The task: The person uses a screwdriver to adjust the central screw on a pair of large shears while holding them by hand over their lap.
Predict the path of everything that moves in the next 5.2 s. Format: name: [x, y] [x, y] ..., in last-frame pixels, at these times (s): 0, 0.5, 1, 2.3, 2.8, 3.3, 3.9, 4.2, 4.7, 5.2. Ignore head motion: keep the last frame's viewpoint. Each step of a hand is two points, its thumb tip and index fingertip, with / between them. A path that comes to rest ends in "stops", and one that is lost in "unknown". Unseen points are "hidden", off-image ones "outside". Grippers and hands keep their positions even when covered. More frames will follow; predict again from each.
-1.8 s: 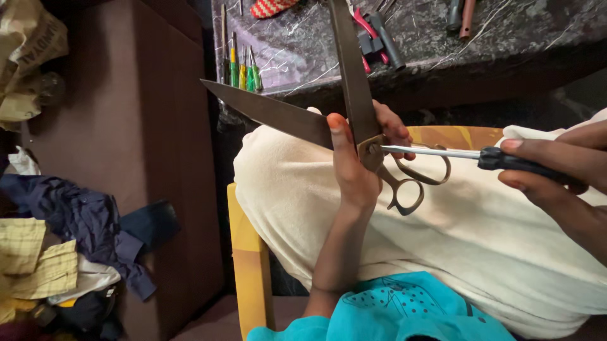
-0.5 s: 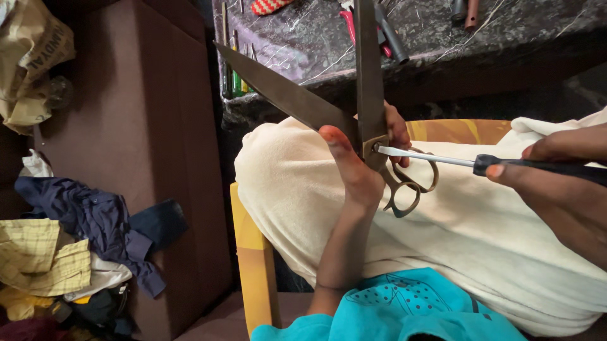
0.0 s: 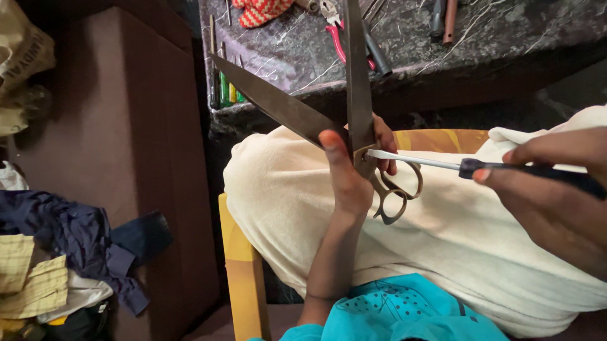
large brass-handled shears: [365, 154] [362, 149] [373, 127] [398, 130] [406, 123] [399, 140] [403, 137] [409, 127] [434, 112] [428, 106]
black-handled flathead screwdriver: [474, 169] [470, 169] [504, 128] [501, 108] [526, 100] [540, 117] [551, 122] [562, 105] [573, 97] [488, 126]
left hand: [319, 144]/[382, 144] [337, 122]/[390, 127] [322, 112]/[377, 82] [347, 105]/[435, 98] [421, 167]/[428, 92] [380, 167]/[447, 126] [351, 154]/[427, 101] [365, 178]/[421, 99] [388, 115]/[434, 89] [374, 92]/[440, 77]
right hand: [499, 187]/[485, 176] [489, 186]/[498, 151] [529, 147]/[519, 121] [467, 183]/[481, 160] [475, 173]/[502, 158] [478, 183]/[493, 158] [481, 185]/[502, 168] [489, 176]/[508, 157] [507, 174]/[529, 150] [493, 180]/[522, 159]

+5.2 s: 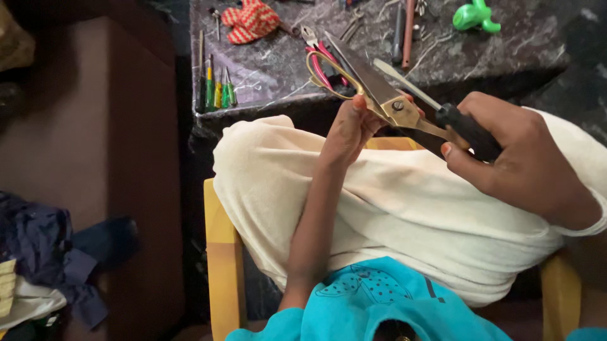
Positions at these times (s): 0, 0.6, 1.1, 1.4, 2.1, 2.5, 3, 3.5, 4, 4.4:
large brass-handled shears: [397, 106] [395, 102] [398, 99] [388, 107] [395, 98] [391, 105] [379, 124] [380, 129] [378, 129] [392, 102]
black-handled flathead screwdriver: [442, 112] [445, 113] [458, 105] [443, 123] [484, 88] [484, 87] [436, 144] [453, 96] [474, 96] [521, 73]
left hand: [356, 98]/[400, 94] [358, 97]/[402, 94] [366, 99]/[405, 87] [347, 89]/[418, 107] [366, 92]/[416, 71] [411, 135]/[426, 67] [354, 103]/[409, 124] [353, 112]/[414, 117] [356, 123]/[413, 132] [410, 160]/[419, 94]
right hand: [449, 151]/[465, 133] [441, 146]/[458, 137] [446, 141]/[458, 128] [442, 144]/[456, 135] [449, 139]/[460, 123] [446, 144]/[458, 124] [431, 152]/[456, 143] [435, 162]/[447, 132] [437, 161]/[467, 144] [449, 139]/[493, 124]

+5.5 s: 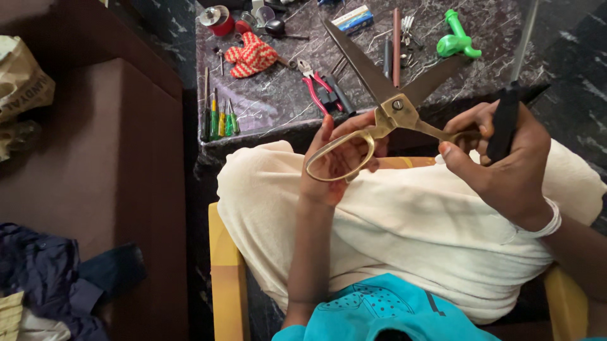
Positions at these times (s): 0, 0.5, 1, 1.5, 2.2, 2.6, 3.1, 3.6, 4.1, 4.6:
large brass-handled shears: [397, 105] [410, 91] [410, 91] [395, 102] [384, 119] [382, 123] [387, 117] [390, 116] [376, 132] [370, 143]
black-handled flathead screwdriver: [512, 90] [536, 79] [530, 75] [486, 77] [471, 94] [458, 87] [470, 96] [462, 125] [459, 135] [424, 178]
left hand: [323, 116]/[376, 114] [319, 130]/[392, 113] [379, 202]/[403, 104] [350, 149]/[380, 124] [347, 121]/[372, 118] [351, 126]/[373, 119] [371, 132]/[378, 129] [371, 120]/[393, 113] [336, 118]/[373, 117] [330, 116]/[376, 120]
right hand: [445, 146]/[482, 137] [454, 137]/[493, 128] [456, 135]/[492, 125] [439, 141]/[469, 129] [432, 157]/[453, 140] [429, 153]/[450, 136] [428, 156]/[442, 143] [420, 164]/[442, 150] [412, 171]/[440, 162] [406, 178]/[428, 169]

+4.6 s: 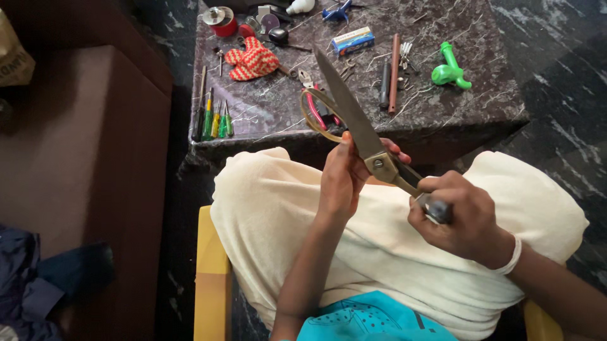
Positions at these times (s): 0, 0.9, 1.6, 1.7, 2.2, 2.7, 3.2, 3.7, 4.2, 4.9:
large brass-handled shears: [378, 164] [403, 144] [398, 156] [396, 154] [392, 149] [399, 143] [386, 163] [394, 144] [407, 135] [413, 132]
black-handled flathead screwdriver: [429, 203] [477, 157] [452, 181] [459, 175] [470, 154] [448, 145] [431, 175] [462, 148] [458, 138] [457, 138]
left hand: [341, 134]/[385, 143] [385, 153]/[391, 151] [373, 143]/[387, 161] [360, 143]/[385, 158] [360, 152]/[375, 156] [384, 156]/[391, 151] [359, 160]/[370, 162] [378, 153]/[382, 149] [397, 148]/[400, 143] [417, 167]/[412, 144]
right hand: [409, 202]/[435, 195] [432, 185]/[458, 182] [435, 190]/[447, 184] [435, 192]/[444, 180] [434, 187]/[448, 183] [421, 184]/[446, 169] [427, 195]/[443, 180] [429, 181]/[445, 170] [427, 184]/[439, 174] [431, 183]/[446, 176]

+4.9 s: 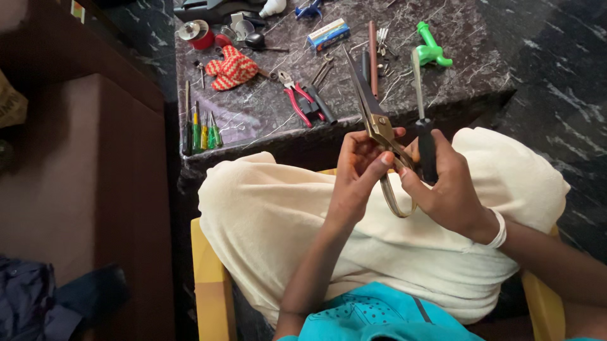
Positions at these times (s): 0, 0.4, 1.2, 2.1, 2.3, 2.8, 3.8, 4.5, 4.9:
large brass-handled shears: [380, 122] [382, 122] [377, 131] [375, 131] [373, 133] [373, 136] [368, 140] [363, 147] [364, 148]
black-handled flathead screwdriver: [423, 122] [440, 121] [433, 146] [436, 139] [432, 147] [425, 151] [436, 139] [435, 131] [438, 112]
left hand: [387, 156]/[382, 133] [384, 168]/[381, 129] [332, 141]/[363, 140] [378, 151]/[371, 127] [369, 156]/[369, 126] [339, 142]/[377, 153] [411, 159]/[386, 104] [410, 165]/[407, 141] [405, 171]/[396, 149]
right hand: [404, 170]/[417, 161] [408, 172]/[430, 162] [410, 176]/[423, 160] [411, 175]/[421, 164] [408, 179]/[416, 164] [410, 179]/[420, 168] [405, 179]/[426, 171] [406, 183]/[426, 170] [415, 180]/[434, 161]

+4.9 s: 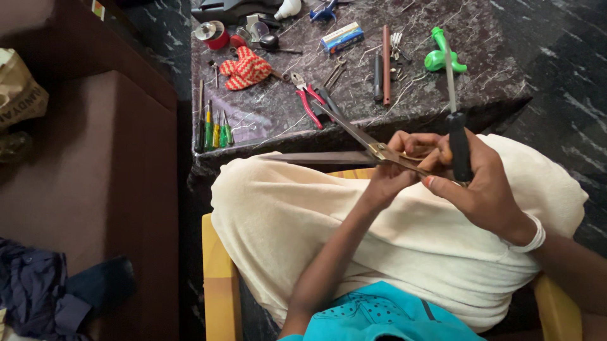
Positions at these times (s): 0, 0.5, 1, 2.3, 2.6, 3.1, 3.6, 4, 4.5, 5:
large brass-handled shears: [378, 150] [398, 130] [398, 132] [388, 141] [393, 136] [390, 146] [396, 137] [396, 135] [400, 138] [396, 143]
black-handled flathead screwdriver: [454, 116] [473, 111] [474, 119] [464, 136] [469, 129] [469, 124] [468, 128] [468, 124] stops
left hand: [419, 173]/[410, 152] [430, 182]/[436, 147] [420, 185]/[433, 162] [405, 163]/[413, 128] [415, 181]/[423, 133] [418, 193]/[431, 157] [432, 216]/[441, 184] [433, 192]/[441, 175] [416, 203]/[429, 164] [417, 173]/[411, 161]
right hand: [429, 182]/[449, 163] [442, 168]/[460, 153] [440, 171]/[459, 160] [428, 182]/[452, 176] [435, 177]/[456, 168] [440, 181]/[454, 165] [440, 176]/[458, 169] [440, 175]/[456, 167] stops

